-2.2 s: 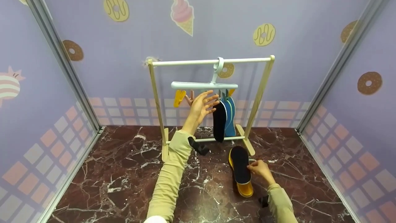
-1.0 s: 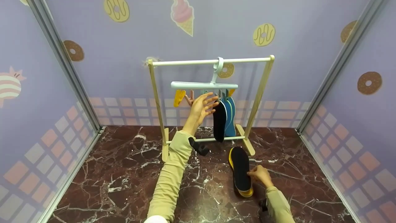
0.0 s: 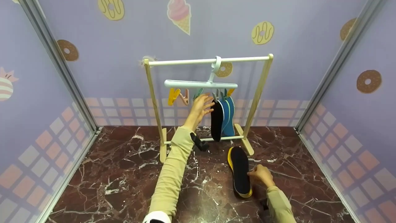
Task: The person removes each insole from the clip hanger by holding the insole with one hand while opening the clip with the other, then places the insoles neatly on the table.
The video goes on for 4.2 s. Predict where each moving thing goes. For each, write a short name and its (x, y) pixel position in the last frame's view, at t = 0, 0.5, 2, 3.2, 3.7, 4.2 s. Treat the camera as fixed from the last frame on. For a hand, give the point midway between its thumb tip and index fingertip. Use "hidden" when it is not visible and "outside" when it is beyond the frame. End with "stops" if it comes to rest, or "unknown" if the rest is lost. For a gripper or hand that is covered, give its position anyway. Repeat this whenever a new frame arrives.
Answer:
right hand: (248, 173) (244, 162) (228, 128) (225, 117) (221, 120) (221, 124)

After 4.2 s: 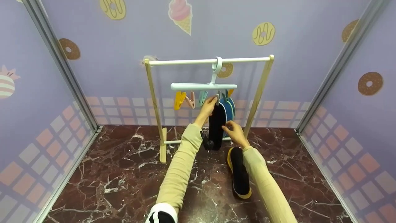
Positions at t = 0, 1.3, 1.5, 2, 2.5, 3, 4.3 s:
black insole: (217, 126) (218, 129) (218, 129) (219, 130) (219, 131) (219, 134) (228, 136)
right hand: (221, 124) (223, 127) (223, 128) (224, 127) (224, 128) (224, 130) (233, 131)

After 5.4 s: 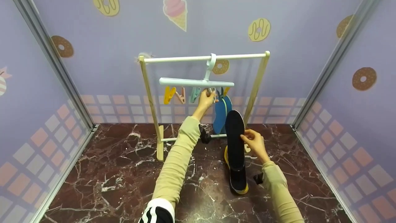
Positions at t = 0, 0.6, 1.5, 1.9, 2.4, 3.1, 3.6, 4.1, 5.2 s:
black insole: (235, 140) (236, 144) (238, 153) (238, 156) (237, 158) (237, 162) (237, 163) (237, 164) (237, 168)
right hand: (239, 132) (240, 135) (241, 141) (240, 144) (240, 147) (241, 151) (241, 153) (242, 155) (242, 161)

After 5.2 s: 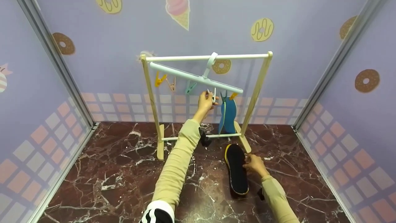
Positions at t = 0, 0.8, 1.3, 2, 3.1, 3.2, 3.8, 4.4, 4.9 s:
right hand: (243, 161) (243, 161) (242, 157) (235, 144) (225, 124) (224, 122) (221, 121) (220, 118) (222, 116)

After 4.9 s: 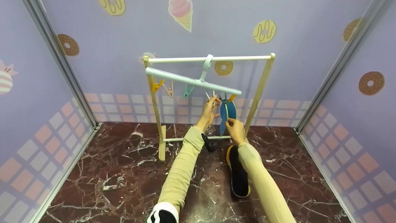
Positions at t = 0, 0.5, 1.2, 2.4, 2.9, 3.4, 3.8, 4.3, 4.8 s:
blue insole: (224, 119) (224, 124) (225, 127) (225, 130) (224, 132) (224, 134) (225, 134) (227, 134) (230, 135)
right hand: (224, 118) (227, 120) (228, 120) (230, 122) (229, 123) (229, 125) (230, 124) (233, 125) (235, 126)

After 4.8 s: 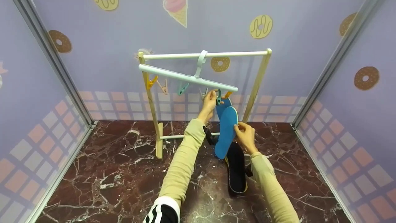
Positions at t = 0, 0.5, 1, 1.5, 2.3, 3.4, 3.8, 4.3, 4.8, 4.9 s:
blue insole: (227, 132) (231, 132) (237, 130) (241, 136) (240, 149) (238, 159) (238, 161) stops
right hand: (232, 123) (237, 121) (244, 122) (249, 123) (246, 130) (243, 136) (242, 139) (241, 140) (240, 143) (239, 143)

